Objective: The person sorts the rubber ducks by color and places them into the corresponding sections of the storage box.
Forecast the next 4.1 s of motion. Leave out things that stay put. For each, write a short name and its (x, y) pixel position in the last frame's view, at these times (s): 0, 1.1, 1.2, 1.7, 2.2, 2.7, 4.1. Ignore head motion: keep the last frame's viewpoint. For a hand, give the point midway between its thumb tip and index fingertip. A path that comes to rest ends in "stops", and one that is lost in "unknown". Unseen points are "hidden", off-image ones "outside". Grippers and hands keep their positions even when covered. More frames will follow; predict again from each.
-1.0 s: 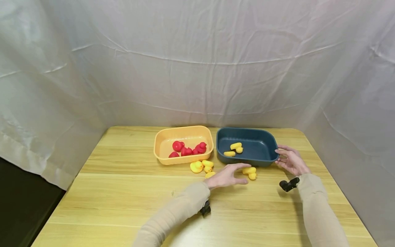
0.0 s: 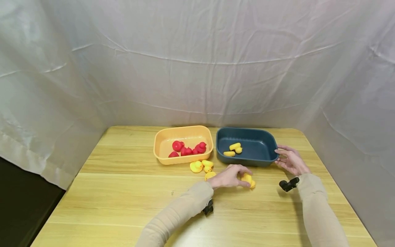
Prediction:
yellow rubber duck: (248, 180) (245, 183) (245, 182) (244, 179) (242, 171) (238, 162) (242, 145)
left hand: (253, 180) (247, 183) (248, 182) (246, 180) (244, 175) (242, 163) (246, 148)

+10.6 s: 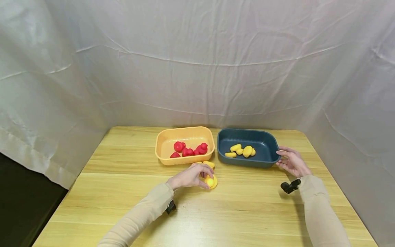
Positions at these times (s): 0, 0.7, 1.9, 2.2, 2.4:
yellow rubber duck: (211, 182) (213, 176) (215, 158) (218, 154) (220, 153)
left hand: (212, 185) (214, 179) (217, 158) (220, 154) (223, 153)

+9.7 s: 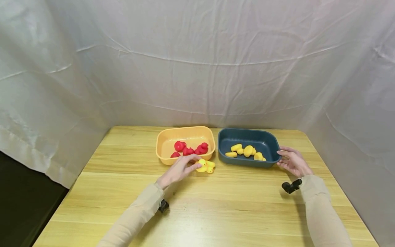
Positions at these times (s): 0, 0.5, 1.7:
yellow rubber duck: (202, 165) (208, 157) (222, 137)
left hand: (203, 164) (209, 155) (223, 136)

